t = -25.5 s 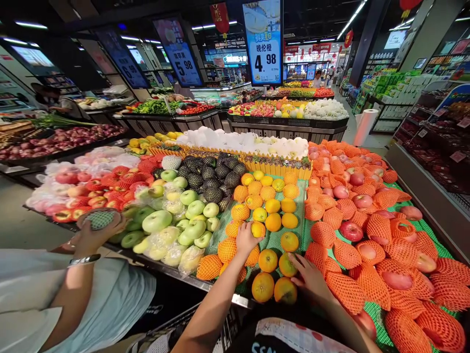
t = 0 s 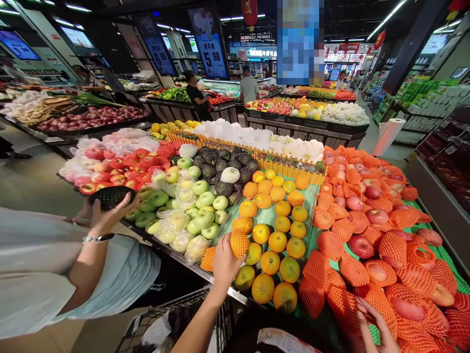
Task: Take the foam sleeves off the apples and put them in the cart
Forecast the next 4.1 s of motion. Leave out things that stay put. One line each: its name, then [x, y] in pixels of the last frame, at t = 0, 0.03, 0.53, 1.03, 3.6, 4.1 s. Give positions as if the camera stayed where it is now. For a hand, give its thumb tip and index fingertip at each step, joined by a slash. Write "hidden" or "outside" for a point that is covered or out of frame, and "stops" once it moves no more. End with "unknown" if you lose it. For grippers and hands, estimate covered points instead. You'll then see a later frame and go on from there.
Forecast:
orange with foam net sleeve: [239, 243] [242, 246] [313, 282] [334, 295] hidden hidden
left hand: [246, 251]/[235, 233] [250, 251]/[235, 234] [298, 264]/[305, 259] [335, 325]/[343, 314] unknown
right hand: [349, 311]/[350, 297] [349, 311]/[350, 297] [314, 299]/[318, 263] [357, 287]/[328, 283] unknown

